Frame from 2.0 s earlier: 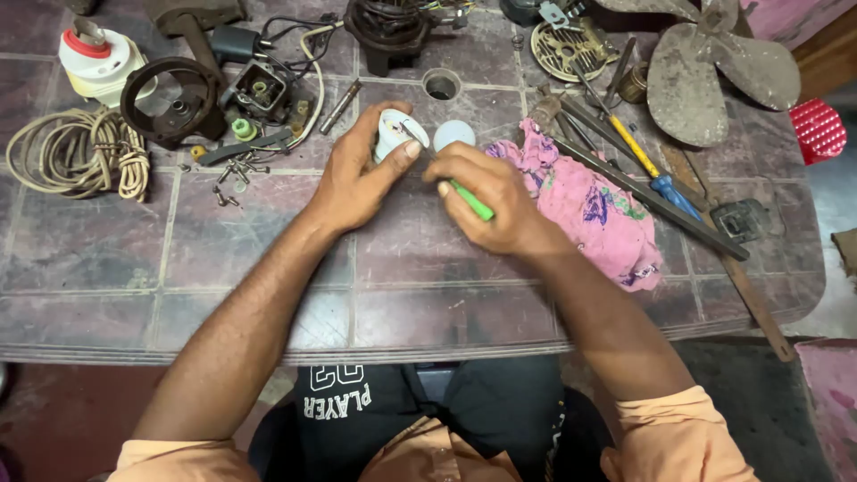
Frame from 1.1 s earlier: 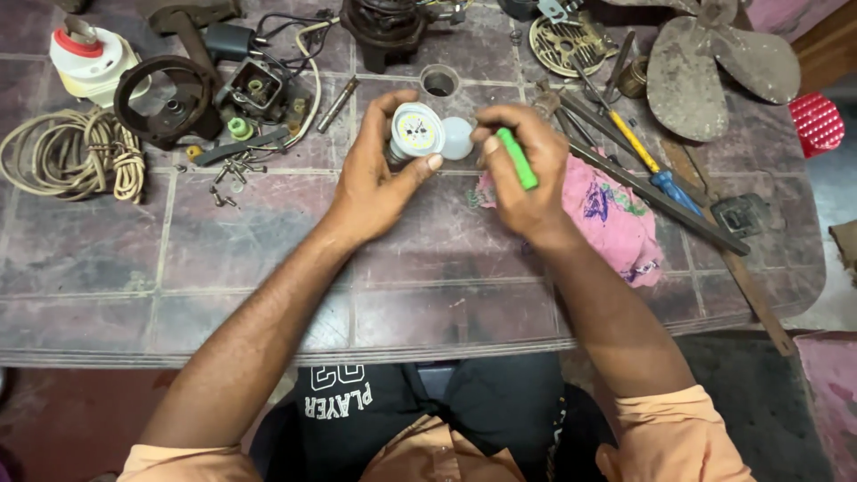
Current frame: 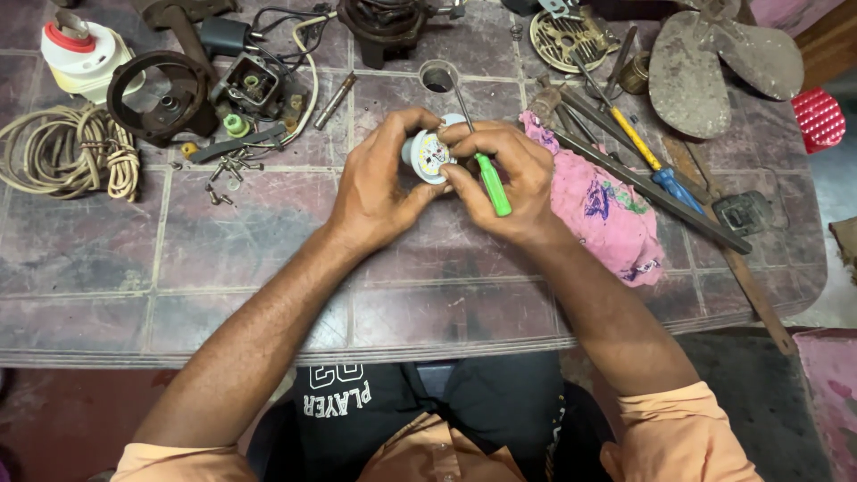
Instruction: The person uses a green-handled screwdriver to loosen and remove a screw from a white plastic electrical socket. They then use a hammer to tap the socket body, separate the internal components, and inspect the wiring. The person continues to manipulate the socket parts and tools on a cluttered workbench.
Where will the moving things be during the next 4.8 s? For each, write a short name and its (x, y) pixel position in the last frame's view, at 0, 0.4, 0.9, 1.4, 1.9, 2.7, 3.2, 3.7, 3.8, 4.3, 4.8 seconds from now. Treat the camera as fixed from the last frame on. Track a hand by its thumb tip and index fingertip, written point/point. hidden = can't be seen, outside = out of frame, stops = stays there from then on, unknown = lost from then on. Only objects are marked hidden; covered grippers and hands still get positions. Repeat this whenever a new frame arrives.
green-handled screwdriver: (481, 157) (478, 160) (471, 148) (479, 142) (484, 144) (473, 156) (469, 162) (500, 147) (485, 157) (473, 162) (465, 177)
round LED circuit board: (433, 157) (436, 159) (436, 152) (438, 156) (439, 162) (439, 171) (431, 159) (423, 146) (423, 149) (432, 163) (436, 174)
left hand: (451, 183)/(427, 120) (447, 187)/(433, 124) (437, 173)/(435, 122) (434, 178)/(440, 127) (434, 174)/(447, 133) (440, 193)/(439, 139) (443, 187)/(425, 128) (442, 174)/(412, 111) (443, 176)/(413, 112) (450, 186)/(427, 129) (441, 200)/(431, 145)
right hand: (445, 163)/(463, 146) (445, 159)/(461, 157) (443, 156)/(456, 149) (449, 160)/(463, 146) (454, 155)/(469, 146) (451, 161)/(460, 156) (445, 164)/(456, 161) (464, 144)/(468, 125) (450, 156)/(456, 137) (450, 160)/(456, 150) (445, 171)/(450, 168)

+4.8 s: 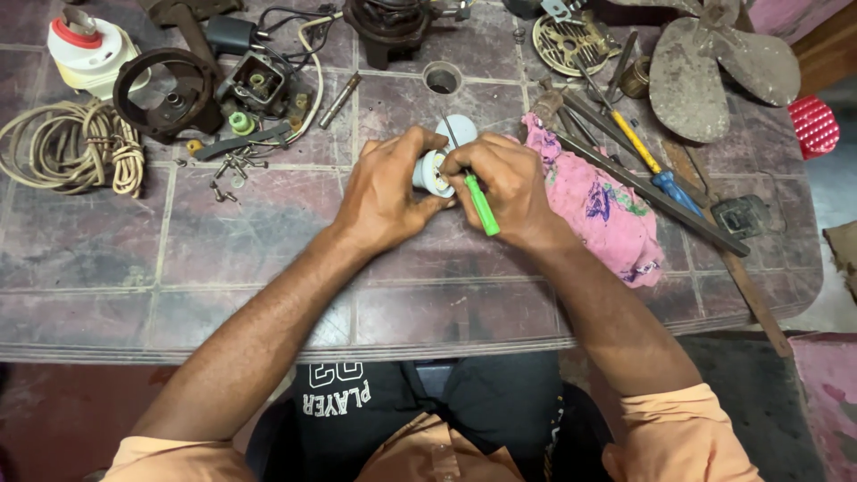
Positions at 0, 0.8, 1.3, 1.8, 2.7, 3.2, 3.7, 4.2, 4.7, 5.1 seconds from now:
white plastic bulb housing: (433, 173) (426, 141) (416, 140) (414, 143) (429, 151) (425, 147) (429, 150) stops
green-handled screwdriver: (470, 178) (522, 136) (488, 168) (483, 178) (516, 166) (505, 178) (522, 133) (512, 140) (510, 140) (504, 139)
round LED circuit board: (441, 174) (426, 140) (416, 139) (417, 141) (427, 150) (425, 146) (429, 149) stops
left hand: (446, 201)/(436, 146) (451, 173)/(418, 111) (449, 165)/(396, 114) (448, 165)/(391, 114) (453, 176)/(411, 120) (450, 172)/(405, 117) (429, 185)/(440, 115) (415, 185)/(442, 117) stops
right hand: (450, 172)/(456, 168) (495, 129)/(484, 112) (463, 156)/(466, 149) (462, 164)/(459, 156) (493, 156)/(490, 149) (483, 169)/(481, 160) (499, 138)/(508, 121) (488, 146)/(496, 134) (487, 146)/(496, 136) (482, 144)/(489, 134)

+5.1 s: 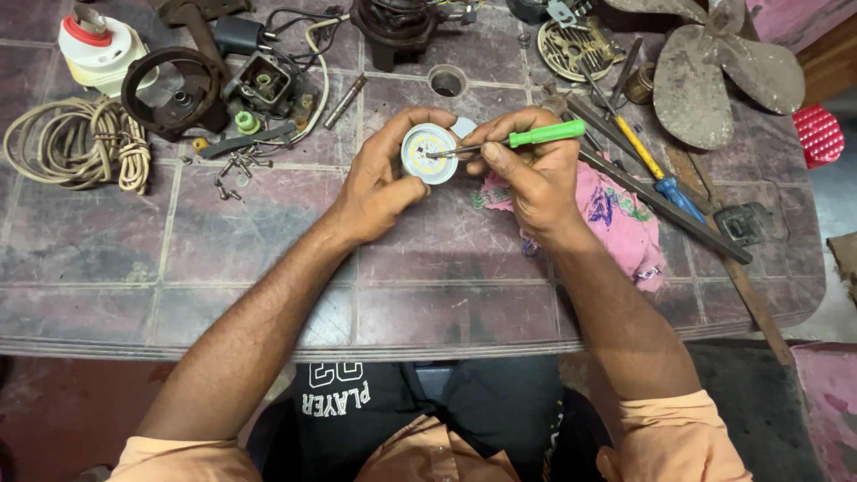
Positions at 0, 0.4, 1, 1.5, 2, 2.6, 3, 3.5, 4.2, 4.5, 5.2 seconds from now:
white plastic bulb housing: (428, 154) (432, 158) (425, 166) (434, 160) (427, 150) (413, 148) (410, 152) (411, 146) (419, 151) stops
green-handled screwdriver: (510, 141) (510, 142) (487, 155) (509, 137) (515, 146) (488, 190) (479, 199) (483, 192) (505, 177) (512, 175) (481, 183)
round LED circuit board: (428, 153) (430, 158) (427, 166) (444, 159) (429, 148) (414, 144) (410, 149) (412, 141) (419, 149) (427, 141) (426, 136)
left hand: (418, 190)/(446, 123) (425, 190)/(450, 128) (423, 190)/(444, 133) (453, 183)/(444, 128) (444, 175)/(430, 117) (438, 173)/(427, 105) (434, 173)/(421, 123) (443, 167)/(424, 117) (462, 192)/(422, 109) (450, 180)/(427, 120) (434, 152)/(437, 114)
right hand: (487, 145)/(495, 135) (485, 144)/(495, 137) (463, 162)/(469, 156) (482, 147)/(495, 136) (490, 154)/(498, 139) (463, 179)/(469, 175) (455, 181)/(465, 183) (456, 176)/(463, 177) (475, 164)/(485, 168) (484, 164)/(489, 165) (464, 167)/(465, 162)

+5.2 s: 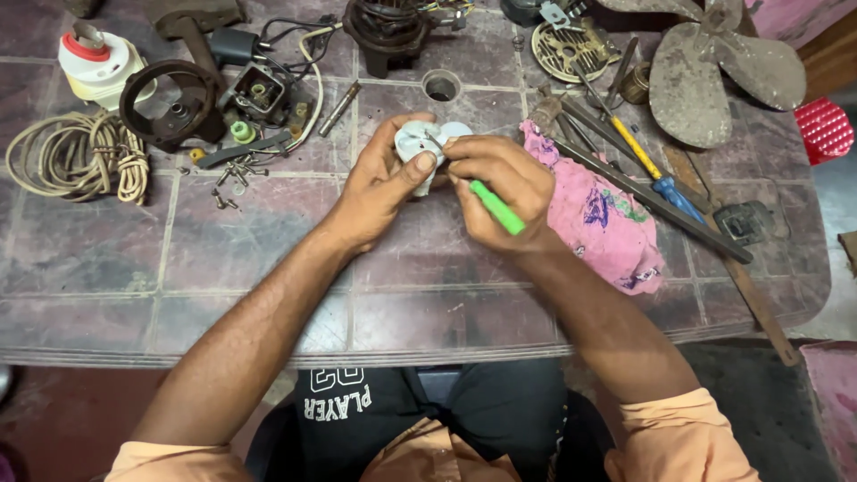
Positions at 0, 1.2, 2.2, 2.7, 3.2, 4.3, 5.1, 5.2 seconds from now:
white plastic bulb housing: (418, 154) (421, 171) (400, 163) (404, 163) (406, 170) (373, 134) (428, 160) (429, 163)
green-handled screwdriver: (474, 186) (484, 164) (516, 140) (498, 141) (507, 138) (484, 154) (509, 146) (502, 147)
round LED circuit board: (419, 141) (442, 166) (457, 141) (453, 162) (454, 156) (309, 85) stops
left hand: (428, 157)/(431, 120) (456, 208)/(445, 141) (436, 156)/(432, 145) (429, 175)/(432, 161) (451, 184)/(442, 133) (389, 151)/(365, 81) (455, 197)/(418, 116) (457, 203)/(421, 119)
right hand: (457, 171)/(457, 165) (446, 181)/(452, 150) (479, 141)/(489, 123) (473, 155)/(472, 132) (469, 155)/(478, 127) (457, 166)/(456, 147) (478, 150)/(482, 122) (466, 161)/(473, 125)

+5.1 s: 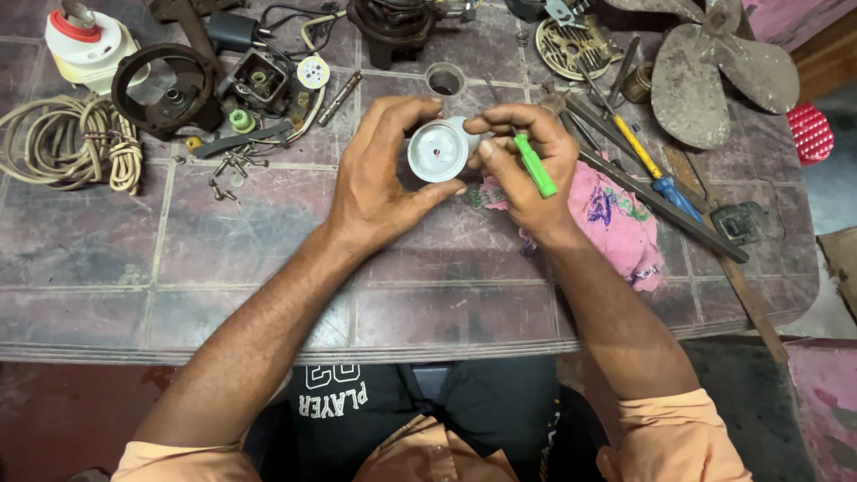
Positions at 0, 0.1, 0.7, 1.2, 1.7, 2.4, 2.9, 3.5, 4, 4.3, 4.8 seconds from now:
white plastic bulb housing: (437, 151) (438, 154) (441, 162) (435, 158) (436, 152) (446, 169) (455, 177) stops
green-handled screwdriver: (518, 139) (511, 140) (501, 144) (551, 144) (492, 144) (476, 139) stops
rusty claw hammer with dark handle: (623, 181) (623, 181) (623, 181) (623, 181) (623, 181) (632, 165) (664, 118) (723, 118) (755, 78) (692, 129) (560, 213)
pink floral cloth: (597, 213) (597, 213) (597, 213) (597, 213) (597, 213) (597, 213) (558, 165) (572, 208) (595, 160) (534, 206) (534, 206)
left hand: (463, 189)/(430, 104) (464, 196)/(432, 108) (460, 198)/(443, 118) (459, 187)/(435, 130) (468, 181)/(439, 121) (467, 205)/(451, 144) (464, 211)/(457, 153) (466, 211)/(454, 158) (468, 212)/(457, 159) stops
right hand: (487, 142)/(491, 114) (474, 153)/(482, 116) (465, 156)/(472, 124) (594, 127)/(528, 135) (470, 160)/(478, 129) (588, 155)/(592, 138) (635, 99)/(647, 96) (705, 103)/(715, 99) (718, 84)/(762, 83) (658, 115)/(690, 112) (543, 214)/(549, 178)

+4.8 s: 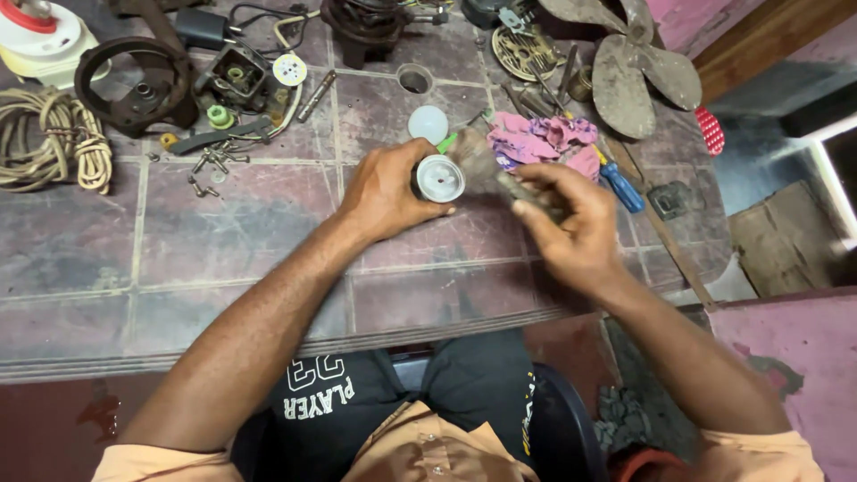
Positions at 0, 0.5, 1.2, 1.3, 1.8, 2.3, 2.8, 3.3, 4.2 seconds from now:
white plastic bulb housing: (439, 179) (438, 186) (433, 180) (434, 181) (434, 186) (435, 183) (437, 185) (425, 171) (419, 170)
rusty claw hammer with dark handle: (536, 199) (501, 214) (547, 196) (558, 194) (549, 190) (543, 190) (540, 209) (585, 198) (527, 211)
left hand: (450, 209)/(435, 163) (451, 212)/(433, 169) (448, 206)/(436, 173) (446, 206)/(435, 175) (447, 204)/(443, 169) (447, 202)/(435, 178) (449, 203)/(439, 175) (460, 191)/(435, 171) (451, 185)/(432, 165)
right hand: (521, 202)/(524, 169) (491, 220)/(492, 202) (533, 203)/(528, 174) (542, 194)/(546, 159) (526, 194)/(522, 160) (538, 197)/(536, 170) (520, 204)/(514, 180) (556, 199)/(571, 173) (549, 199)/(547, 180)

